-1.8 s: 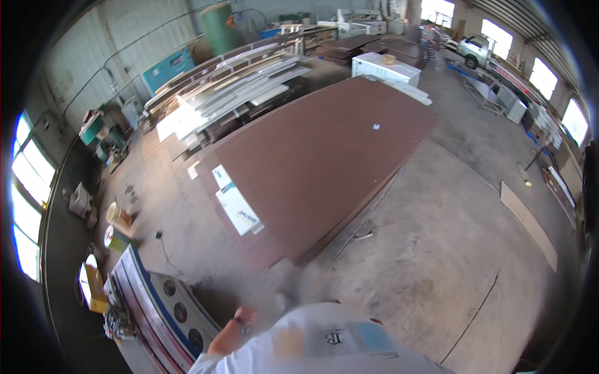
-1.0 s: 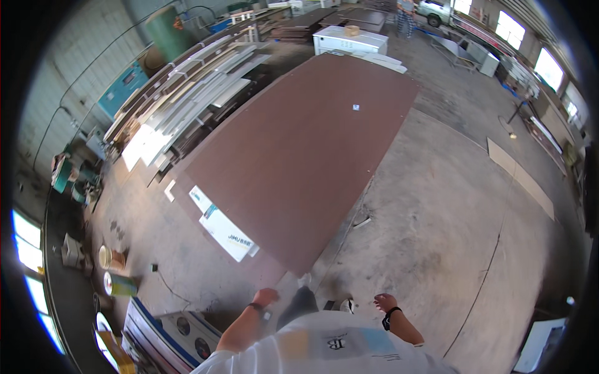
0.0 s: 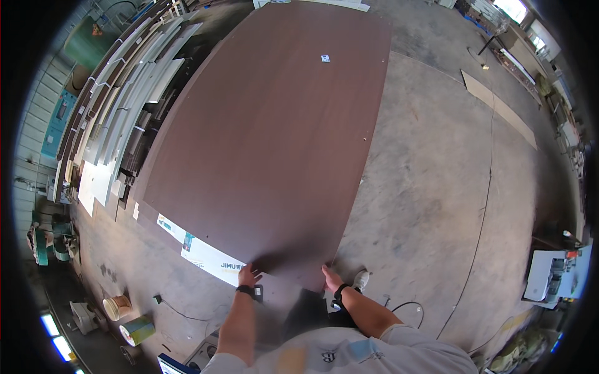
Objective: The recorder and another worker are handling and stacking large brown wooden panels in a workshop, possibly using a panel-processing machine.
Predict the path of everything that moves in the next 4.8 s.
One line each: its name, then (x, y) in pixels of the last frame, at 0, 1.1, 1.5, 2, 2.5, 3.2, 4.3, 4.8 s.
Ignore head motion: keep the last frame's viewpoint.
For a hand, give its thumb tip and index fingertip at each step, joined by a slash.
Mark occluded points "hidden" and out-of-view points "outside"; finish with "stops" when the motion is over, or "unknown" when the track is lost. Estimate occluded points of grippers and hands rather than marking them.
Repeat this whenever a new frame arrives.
large brown wooden panel: (279, 122) (328, 124) (328, 124) (325, 125) (312, 116) (352, 115) (435, 69) (451, 50)
left hand: (250, 262)/(252, 262) (333, 265)/(336, 265) (319, 269)/(319, 269) (256, 262)/(258, 263) (227, 261)/(236, 259) (260, 253)/(272, 252) (376, 180)/(386, 179) (402, 124)/(405, 129)
right hand: (324, 262)/(319, 269) (413, 246)/(412, 257) (417, 244)/(416, 250) (422, 253)/(417, 259) (404, 251)/(391, 252) (433, 255)/(423, 254) (494, 192)/(484, 187) (510, 151)/(502, 148)

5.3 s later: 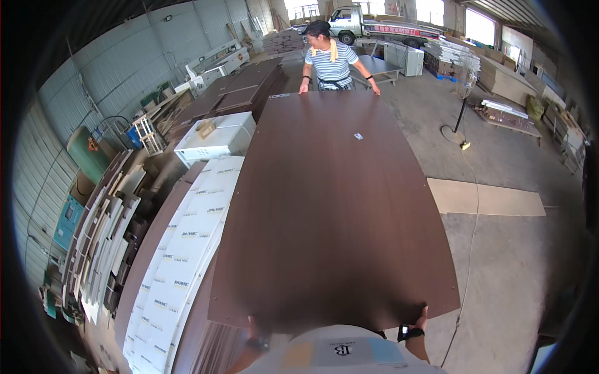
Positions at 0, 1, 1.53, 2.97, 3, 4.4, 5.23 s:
large brown wooden panel: (329, 192) (349, 106) (349, 86) (326, 60) (326, 60) (303, 51) (292, 49)
left hand: (248, 313)/(264, 311) (304, 187)/(313, 188) (319, 142)/(331, 140) (315, 84)/(319, 86) (315, 82)/(319, 84) (305, 64)/(308, 65) (301, 60)/(302, 61)
right hand: (428, 303)/(418, 298) (430, 161)/(422, 162) (416, 119)/(410, 122) (374, 75)/(371, 78) (374, 73)/(371, 77) (342, 54)/(341, 57) (326, 48)/(325, 52)

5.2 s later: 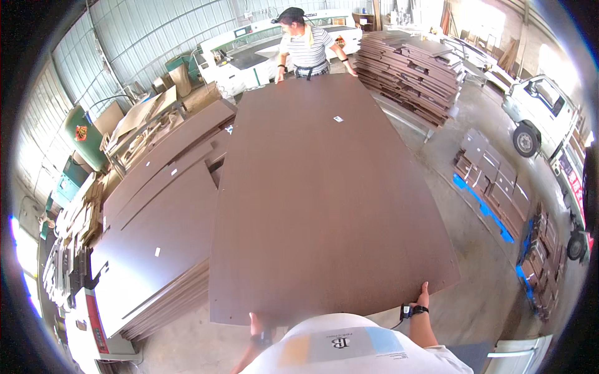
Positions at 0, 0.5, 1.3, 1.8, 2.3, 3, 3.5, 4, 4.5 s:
large brown wooden panel: (318, 180) (322, 132) (315, 89) (316, 84) (312, 76) (311, 73) (299, 71) (299, 74) (291, 76)
left hand: (250, 311)/(263, 306) (264, 250)/(274, 248) (291, 171)/(299, 173) (286, 162)/(293, 165) (281, 138)/(288, 143) (282, 135)/(286, 135) (275, 129)/(282, 132) (276, 131)/(275, 136) (273, 129)/(278, 138)
right hand: (426, 281)/(416, 282) (422, 208)/(413, 212) (412, 135)/(406, 144) (398, 114)/(394, 121) (381, 101)/(379, 111) (375, 93)/(373, 102) (367, 90)/(363, 98) stops

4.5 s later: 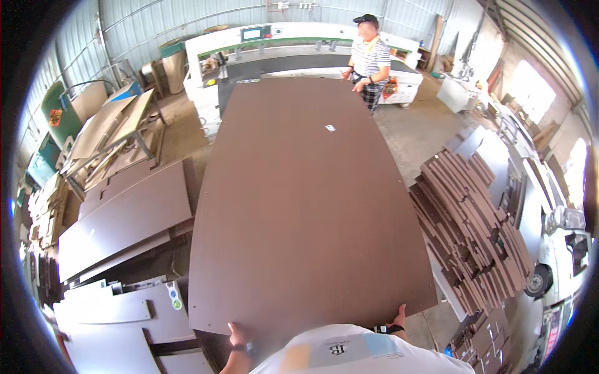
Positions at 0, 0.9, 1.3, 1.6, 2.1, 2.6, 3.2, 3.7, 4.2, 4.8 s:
large brown wooden panel: (303, 187) (326, 140) (327, 130) (328, 122) (333, 111) (338, 110) (343, 110) (337, 109) stops
left hand: (239, 312)/(246, 315) (252, 255)/(260, 262) (252, 235)/(252, 238) (259, 226)/(267, 232) (287, 208)/(293, 213) (299, 198)/(302, 206) (314, 199)/(316, 206) (314, 196)/(318, 201) (318, 187)/(319, 196) (312, 195)/(314, 200)
right hand: (411, 305)/(402, 302) (416, 225)/(405, 227) (406, 206)/(398, 214) (411, 190)/(401, 195) (417, 172)/(407, 175) (417, 170)/(408, 176) (425, 166)/(417, 172) (421, 167)/(412, 171) (420, 165)/(410, 169) (417, 164)/(408, 168)

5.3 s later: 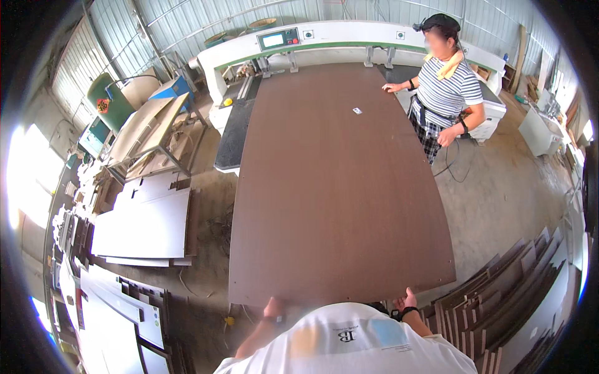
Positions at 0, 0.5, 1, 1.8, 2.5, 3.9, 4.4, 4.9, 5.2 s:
left hand: (279, 296)/(283, 293) (251, 295)/(262, 297) (245, 294)/(255, 296) stops
right hand: (410, 285)/(403, 287) (414, 286)/(411, 291) (399, 300)/(398, 304) (387, 301)/(386, 304) stops

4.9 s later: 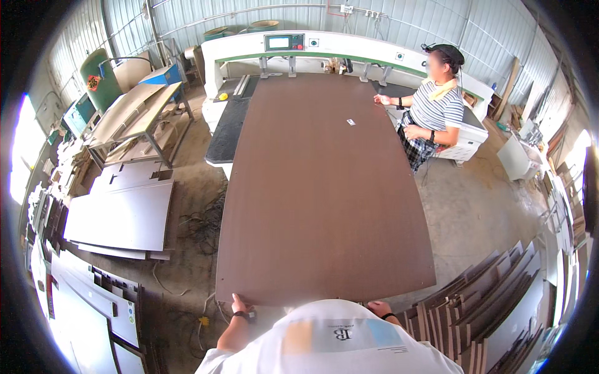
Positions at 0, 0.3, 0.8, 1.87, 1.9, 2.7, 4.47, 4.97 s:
left hand: (233, 290)/(241, 294) (234, 290)/(243, 294) (233, 289)/(243, 294) (232, 290)/(242, 293) (233, 290)/(243, 293) (233, 290)/(243, 293) (268, 296)/(273, 297) (258, 295)/(260, 296)
right hand: (369, 303)/(370, 304) (369, 305)/(370, 306) (370, 302)/(370, 305) (366, 304)/(365, 307) (366, 304)/(365, 307) (363, 306)/(365, 307) (421, 282)/(413, 284) (406, 298)/(400, 302)

